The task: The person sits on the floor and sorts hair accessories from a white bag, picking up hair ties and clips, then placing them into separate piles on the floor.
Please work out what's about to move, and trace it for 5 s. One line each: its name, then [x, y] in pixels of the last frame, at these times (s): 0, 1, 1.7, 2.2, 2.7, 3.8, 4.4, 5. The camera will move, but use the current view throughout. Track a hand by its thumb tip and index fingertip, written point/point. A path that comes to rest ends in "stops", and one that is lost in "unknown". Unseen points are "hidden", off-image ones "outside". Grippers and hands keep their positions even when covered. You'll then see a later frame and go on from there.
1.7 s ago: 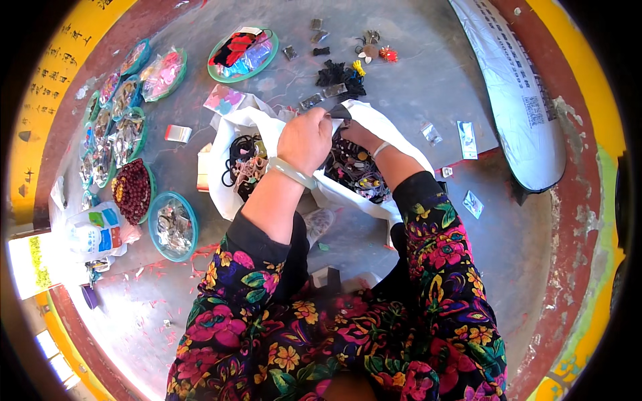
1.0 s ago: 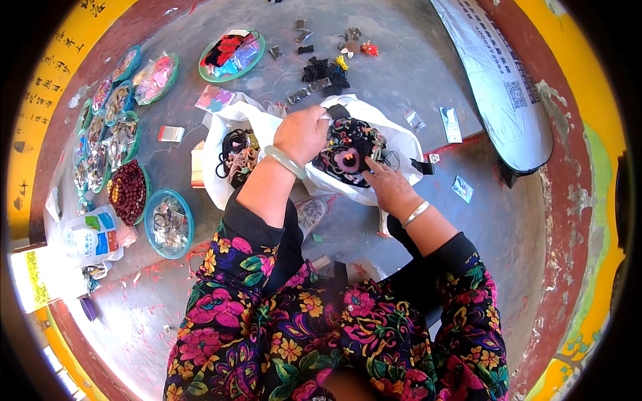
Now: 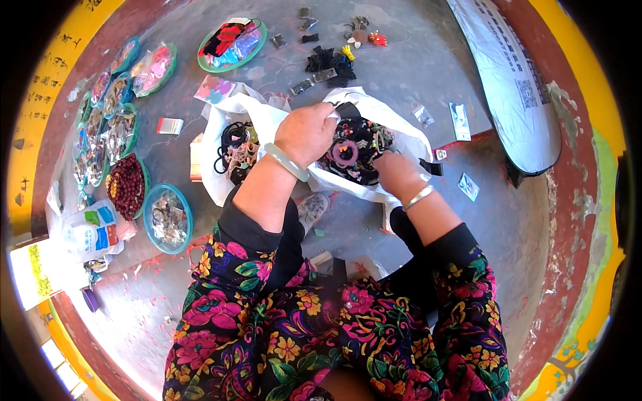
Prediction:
black hair ties with beads: hidden hidden [362, 133] [363, 131] [389, 134] [366, 91] [351, 86] [291, 84]
left hand: [332, 118]/[329, 117] [331, 110]/[328, 111] [331, 110]/[328, 110] [329, 109]/[326, 110] [330, 109]/[327, 110] [335, 97]/[336, 82] [333, 81]/[341, 75] [277, 90]/[279, 78]
right hand: [384, 170]/[383, 170] [361, 144]/[363, 137] [370, 140]/[370, 135] [370, 136]/[367, 137] [385, 132]/[375, 138] [392, 90]/[377, 92] [377, 96]/[371, 87] [408, 101]/[401, 99]

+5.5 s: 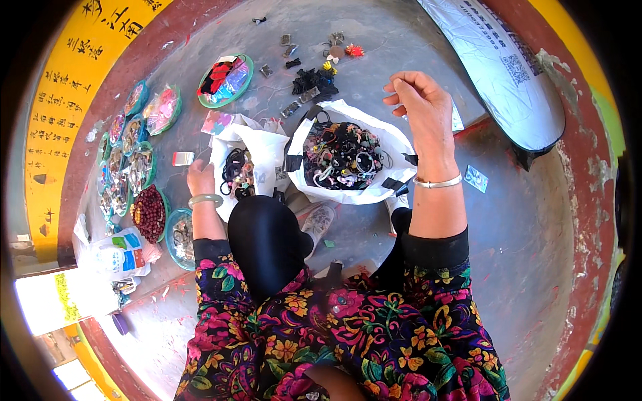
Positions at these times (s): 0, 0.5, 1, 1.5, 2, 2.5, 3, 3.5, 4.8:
cream hair tie: hidden hidden [334, 155] [347, 164] [340, 156] [341, 167] [229, 169] hidden hidden
left hand: [209, 162]/[203, 158] [336, 163]/[334, 159] [333, 151]/[334, 154] [345, 152]/[353, 153] [343, 148]/[350, 154] [342, 152]/[356, 151] [225, 162]/[229, 156] [237, 178]/[234, 180] [267, 165]/[258, 173]
right hand: [400, 83]/[393, 81] [396, 76]/[388, 75] [382, 80]/[374, 78] [391, 145]/[395, 135] [388, 138]/[384, 135] [394, 141]/[396, 136] [406, 133]/[406, 131] [401, 123]/[402, 124] [388, 123]/[392, 124]

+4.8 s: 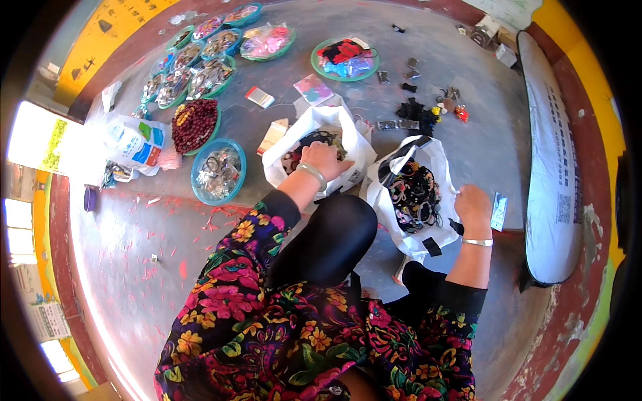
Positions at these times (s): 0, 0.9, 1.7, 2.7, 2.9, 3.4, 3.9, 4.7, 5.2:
white tote bag with black handles: [413, 196] [416, 195] [414, 188] [420, 174] [423, 175] [419, 179] [422, 177] [418, 177] [413, 178]
left hand: [348, 160]/[333, 160] [395, 209]/[371, 201] [380, 187]/[382, 178] [381, 174]/[383, 147] [392, 176]/[403, 151] [391, 236]/[397, 231] [391, 237]/[388, 233] stops
right hand: [464, 195]/[465, 197] [466, 190]/[463, 189] [458, 217]/[454, 223] [455, 213]/[462, 214] [423, 231]/[428, 229] [424, 246]/[422, 242] [414, 206]/[405, 199] [424, 191]/[419, 185] [412, 193]/[412, 188]

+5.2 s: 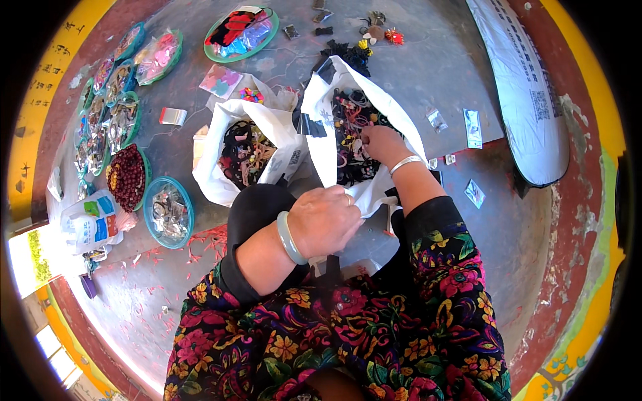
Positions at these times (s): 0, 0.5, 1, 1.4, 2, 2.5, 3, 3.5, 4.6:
white tote bag with black handles: [359, 137] [368, 139] [367, 140] [368, 141] [370, 138] [369, 143] [369, 143] [369, 143] [376, 146]
dark hair ties on white card: hidden [391, 149] [396, 135] [391, 124] [405, 121] [379, 159] [376, 151] [268, 122] [243, 150]
left hand: [359, 222]/[349, 222] [359, 224]/[349, 222] [358, 226]/[349, 223] [360, 224]/[350, 222] [366, 212]/[360, 205] [332, 141]/[367, 148] [327, 133]/[376, 161] [250, 142]/[267, 145] [307, 157]/[292, 109]
right hand: [369, 146]/[366, 141] [398, 141]/[399, 139] [411, 125]/[408, 124] [404, 113]/[402, 112] [420, 107]/[415, 105] [389, 138]/[384, 132] [389, 128]/[384, 124] [398, 110]/[385, 111] [358, 155]/[351, 151]

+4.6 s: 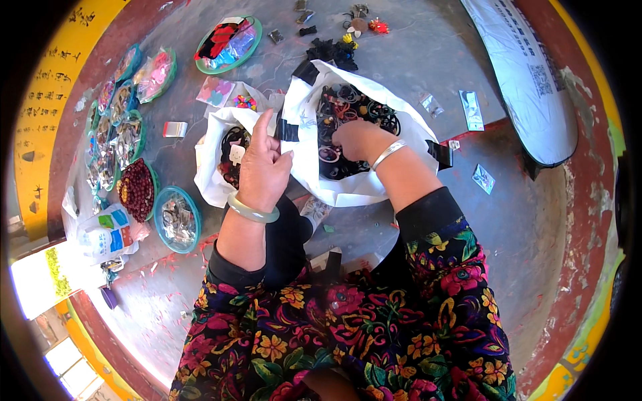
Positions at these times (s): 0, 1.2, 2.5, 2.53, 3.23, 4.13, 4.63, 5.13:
white tote bag with black handles: [356, 135] [343, 134] [349, 146] [349, 146] [349, 146] [343, 133] [352, 134] [361, 138]
bunch of hair ties with colorful beads: hidden [372, 111] [348, 116] [348, 116] [379, 120] hidden hidden hidden
left hand: [290, 154]/[270, 111] [287, 148]/[276, 112] [334, 126]/[340, 104] [335, 127]/[342, 105] [301, 108]/[273, 80] [289, 104]/[288, 102] [294, 103]/[292, 99] [298, 106]/[297, 102]
right hand: [348, 148]/[342, 145] [384, 114]/[377, 104] [376, 118]/[361, 109] [377, 118]/[361, 109] [389, 119]/[382, 109] [347, 114]/[352, 90] [372, 155]/[361, 150] [411, 127]/[410, 129]

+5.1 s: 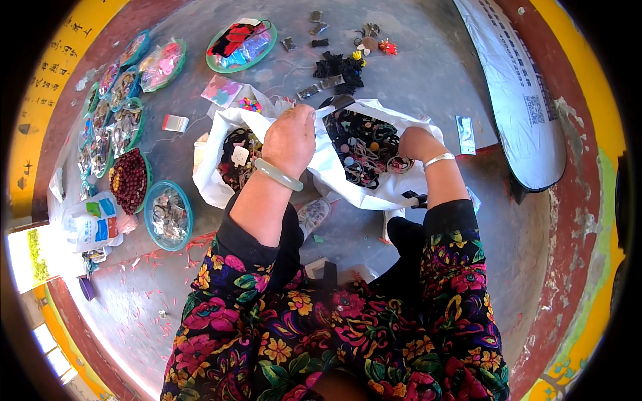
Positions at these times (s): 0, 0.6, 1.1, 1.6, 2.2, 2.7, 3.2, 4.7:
left hand: [311, 116]/[309, 112] [309, 118]/[310, 112] [310, 118]/[310, 112] [298, 99]/[298, 95] [302, 110]/[302, 106] [314, 125]/[314, 106] [316, 121]/[318, 105] [304, 122]/[309, 105]
right hand: [408, 146]/[407, 148] [347, 142]/[341, 125] [338, 159]/[342, 133] [353, 120]/[353, 101] [399, 180]/[402, 180] [338, 217]/[336, 212] [329, 174]/[330, 172] [354, 130]/[349, 124]

